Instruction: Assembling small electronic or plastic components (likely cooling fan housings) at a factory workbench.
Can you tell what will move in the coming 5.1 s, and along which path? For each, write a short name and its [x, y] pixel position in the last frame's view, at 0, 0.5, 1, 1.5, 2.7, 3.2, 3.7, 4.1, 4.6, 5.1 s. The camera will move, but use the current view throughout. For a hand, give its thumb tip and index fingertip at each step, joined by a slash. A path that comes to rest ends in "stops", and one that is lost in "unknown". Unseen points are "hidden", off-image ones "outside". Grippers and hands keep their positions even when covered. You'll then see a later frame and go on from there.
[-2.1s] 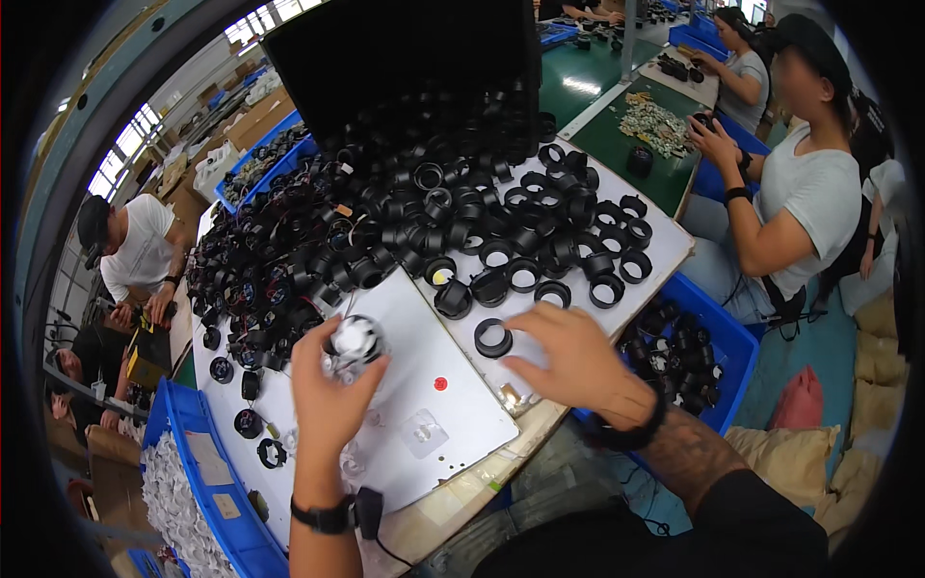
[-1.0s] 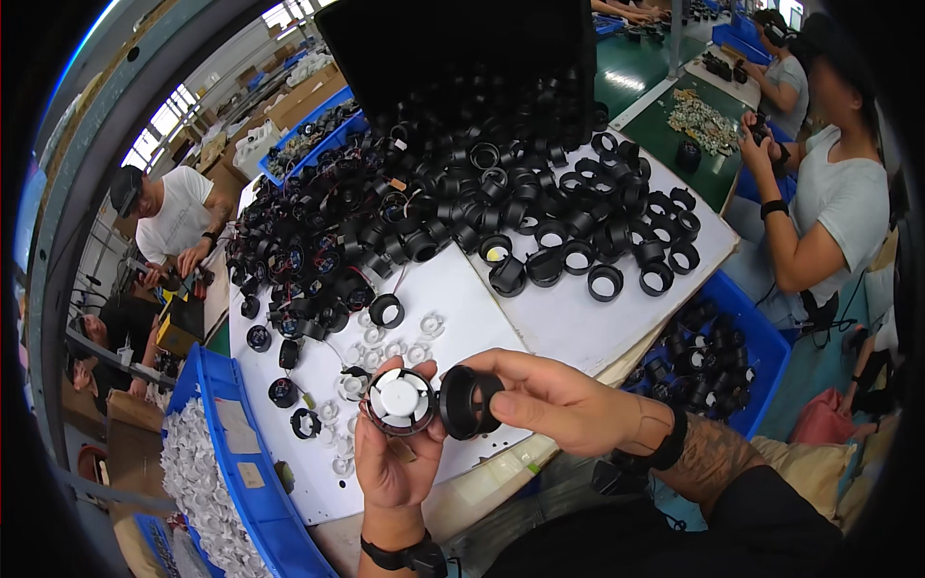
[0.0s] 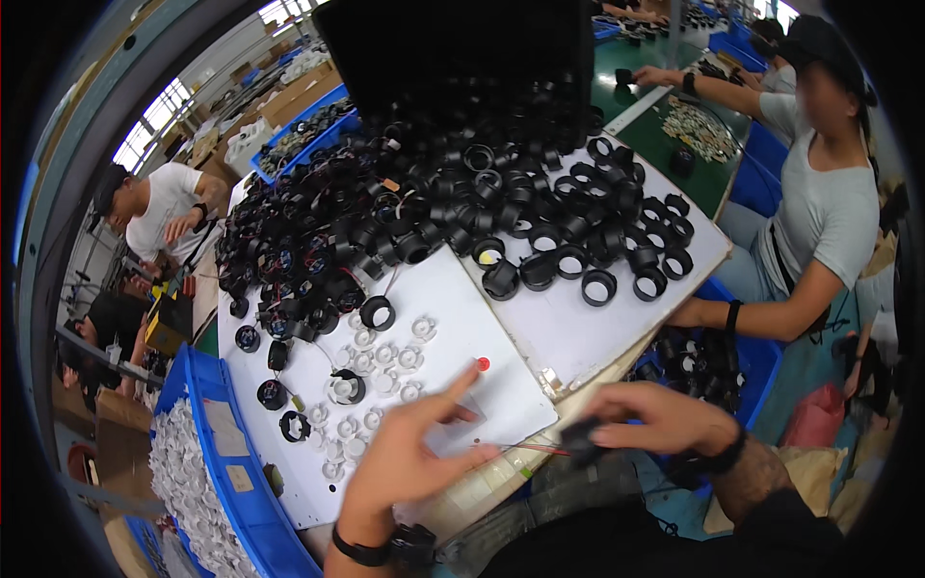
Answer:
black fan base with white impeller: [578, 441] [647, 385] hidden hidden hidden hidden hidden hidden hidden hidden
black plastic housing ring: [598, 433] [662, 381] hidden hidden hidden hidden hidden hidden hidden hidden
black plastic housing ring: [377, 314] [383, 310] [384, 310] [430, 270] [430, 270] [430, 270] [416, 349] [429, 406] [445, 416] [435, 412]
black wired motor base: hidden hidden [357, 281] [314, 307] [410, 386] [397, 383] [346, 403] [380, 407] [379, 426] [402, 410]
white fan impeller: hidden hidden hidden [455, 340] [430, 362] [405, 364] [344, 394] [379, 404] [379, 426] [412, 421]
left hand: [483, 435]/[472, 366] [404, 326]/[381, 291] [366, 294]/[352, 268] [292, 312]/[297, 295] [445, 407]/[389, 352] [413, 398]/[381, 359] [311, 391]/[342, 370] [340, 366]/[386, 373] [347, 371]/[397, 400] [368, 370]/[415, 378]
right hand: [602, 436]/[596, 429] [654, 399]/[660, 375] [421, 323]/[411, 301] [468, 347]/[460, 335] [452, 376]/[432, 334] [435, 367]/[417, 347] [433, 362]/[448, 348] [459, 437]/[433, 361] [469, 433]/[440, 379] [446, 433]/[431, 377]

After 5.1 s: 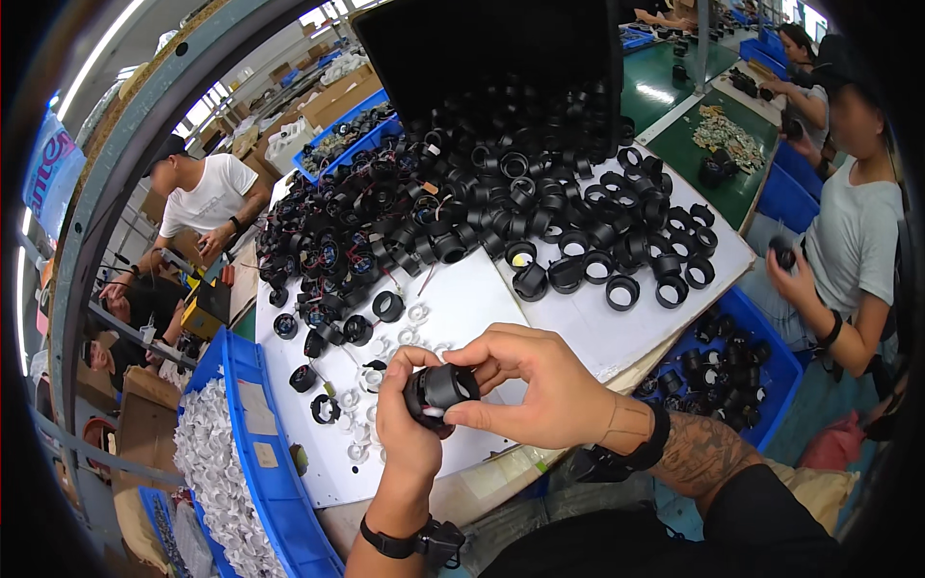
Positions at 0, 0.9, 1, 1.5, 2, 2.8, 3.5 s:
black plastic housing ring: [451, 389] [576, 394] hidden hidden hidden hidden hidden
black wired motor base: [423, 397] [503, 365] hidden hidden hidden hidden hidden
black wired motor base: [357, 329] hidden hidden hidden hidden [360, 320] [314, 332]
white fan impeller: hidden hidden hidden hidden hidden [446, 353] [488, 318]
left hand: [395, 360]/[437, 369] [485, 346]/[498, 366] [493, 348]/[509, 369] unknown
right hand: [461, 415]/[451, 366] [527, 422]/[538, 379] [534, 435]/[541, 397] [682, 380]/[690, 360] [631, 370]/[633, 346] [461, 356]/[457, 349] [478, 334]/[481, 319]

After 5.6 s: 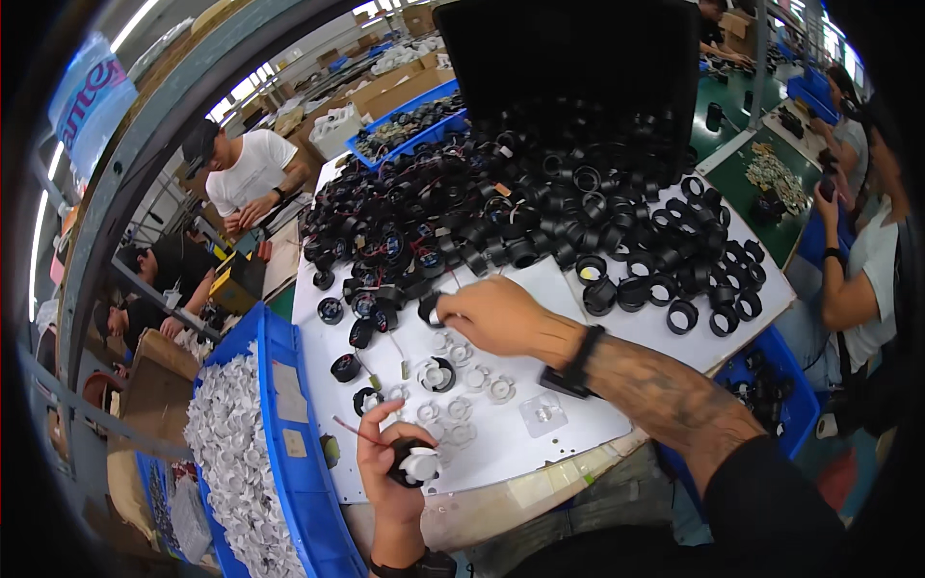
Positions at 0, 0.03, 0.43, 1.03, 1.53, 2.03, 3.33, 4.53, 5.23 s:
black plastic housing ring: [434, 309] [426, 327] [540, 419] [552, 387] [539, 403] [592, 421] hidden hidden hidden
black wired motor base: [409, 462] [407, 463] [491, 451] [468, 407] [464, 410] [568, 428] hidden hidden hidden
white fan impeller: [422, 464] [422, 464] [439, 442] [467, 403] [463, 405] hidden hidden hidden hidden
white fan impeller: hidden hidden hidden hidden hidden [498, 391] [543, 379] [579, 355] [560, 319]
left hand: [386, 449]/[400, 405] [390, 445]/[397, 398] [516, 451]/[525, 435] [426, 378]/[476, 372] [414, 390]/[458, 373] [547, 423]/[540, 371] [400, 242]/[370, 226] [483, 354]/[474, 317] [495, 374]/[453, 323]
right hand: [456, 321]/[449, 320] [457, 337]/[451, 334] [573, 399]/[537, 379] [553, 443]/[546, 355] [545, 446]/[542, 374] [599, 448]/[602, 405] [538, 397]/[537, 372] [579, 361]/[572, 343] [556, 345]/[554, 316]

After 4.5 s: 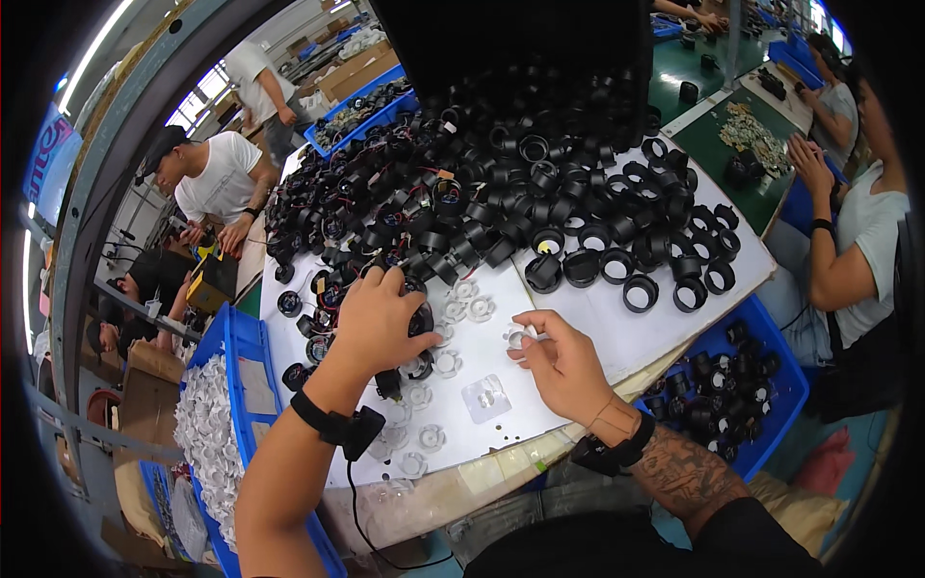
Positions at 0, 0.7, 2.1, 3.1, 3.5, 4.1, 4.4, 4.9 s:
white fan impeller: [519, 340] [481, 306] [454, 372] [434, 390] [446, 393] hidden hidden hidden
black wired motor base: [416, 316] [402, 336] [444, 386] [432, 395] [442, 398] [541, 423] [683, 424] hidden
black plastic housing ring: [543, 273] [543, 273] [538, 287] [497, 383] [502, 387] [569, 423] [705, 416] hidden
left hand: [432, 338]/[420, 300] [426, 362]/[382, 311] [420, 385]/[436, 355] [385, 407]/[410, 353] [416, 416]/[429, 357] [547, 449]/[552, 384] [442, 407]/[426, 357] [362, 395]/[338, 362]
right hand: [526, 344]/[520, 325] [485, 332]/[484, 299] [526, 324]/[543, 267] [509, 422]/[492, 350] [513, 429]/[494, 361] [570, 455]/[564, 391] [692, 443]/[694, 406] [541, 350]/[535, 340]

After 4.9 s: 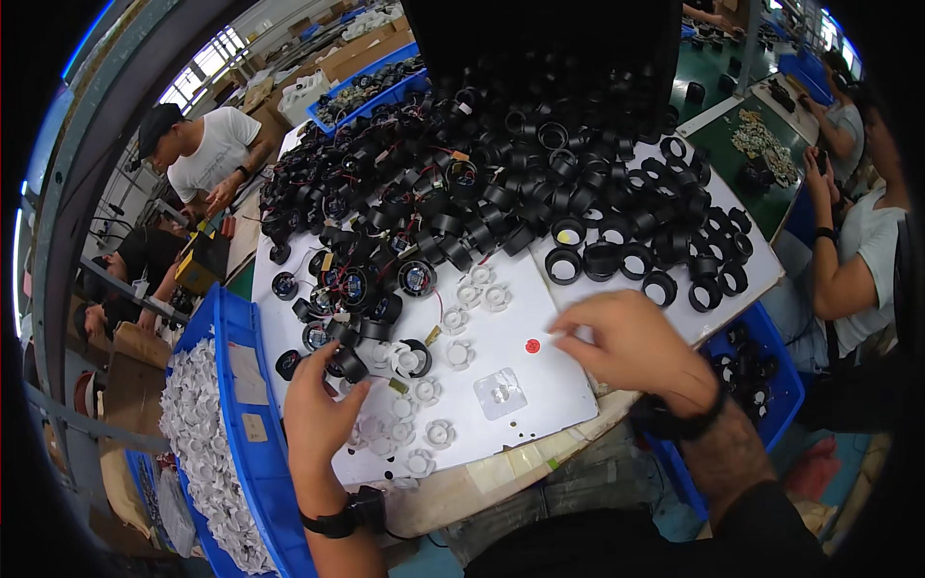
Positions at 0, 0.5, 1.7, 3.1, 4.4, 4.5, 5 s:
black wired motor base: [416, 277] [423, 264] [490, 358] [479, 434] [740, 378] hidden hidden
white fan impeller: hidden hidden [519, 343] [475, 440] hidden hidden hidden
black plastic housing ring: [658, 289] [658, 289] [658, 289] [544, 412] [752, 378] hidden hidden
black plastic housing ring: [410, 358] [410, 358] [410, 358] [410, 358] [410, 358] [411, 361] [463, 327]
left hand: [370, 384]/[345, 347] [421, 289]/[436, 267] [514, 384]/[471, 325] [420, 409]/[496, 399] [407, 385]/[390, 350] [418, 382]/[392, 346] [423, 378]/[403, 341]
right hand: [570, 343]/[564, 332] [474, 326]/[461, 312] [531, 362]/[520, 324] [560, 450]/[542, 372] [731, 399]/[741, 371] [691, 384]/[696, 363] [449, 356]/[454, 321]

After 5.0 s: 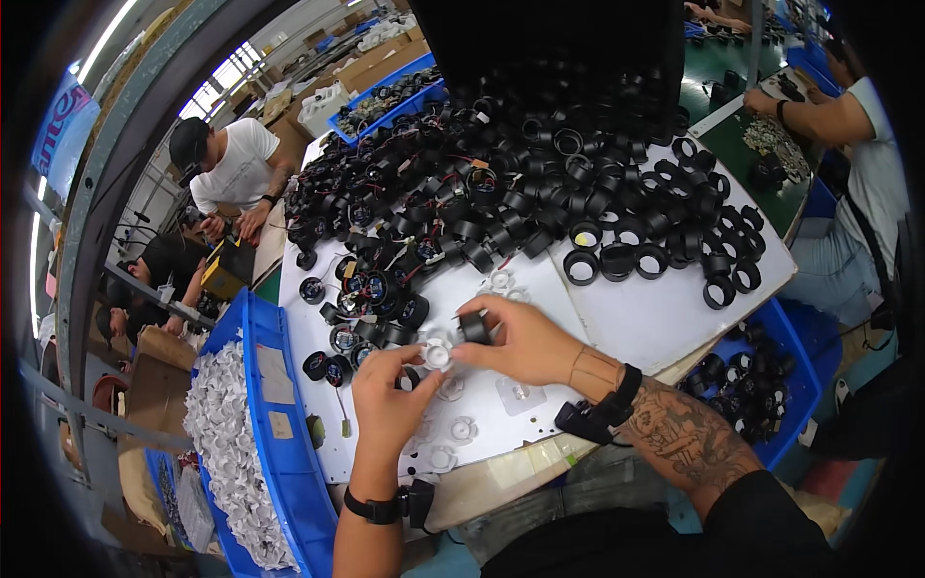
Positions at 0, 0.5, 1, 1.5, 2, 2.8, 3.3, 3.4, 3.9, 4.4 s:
black plastic housing ring: [476, 328] [528, 284] stops
white fan impeller: [437, 351] [459, 297] [439, 316] [520, 341] [533, 345] [488, 365] [516, 373] [517, 376] [470, 372] [481, 391]
black wired motor base: hidden [371, 288] [383, 338] [471, 359] [495, 366] [467, 381] [486, 379] [487, 381] [452, 377] [455, 392]
black plastic housing ring: [617, 262] [617, 262] [617, 262] [617, 262] [617, 262] [586, 271] [565, 363] [559, 375] [552, 373] [542, 375]
left hand: [439, 379]/[419, 343] [387, 295]/[362, 269] [386, 363]/[366, 306] [489, 381]/[414, 316] [518, 390]/[480, 327] [436, 385]/[455, 347] [452, 374]/[468, 340] [460, 379]/[463, 337] [397, 388]/[443, 332] [404, 405]/[431, 341]
right hand: [462, 356]/[467, 323] [464, 319]/[464, 307] [462, 332]/[451, 313] [526, 355]/[514, 317] [535, 372]/[526, 328] [596, 307]/[607, 296] [566, 392]/[564, 337] [565, 403]/[554, 344] [559, 418]/[534, 333] [560, 353]/[515, 377]

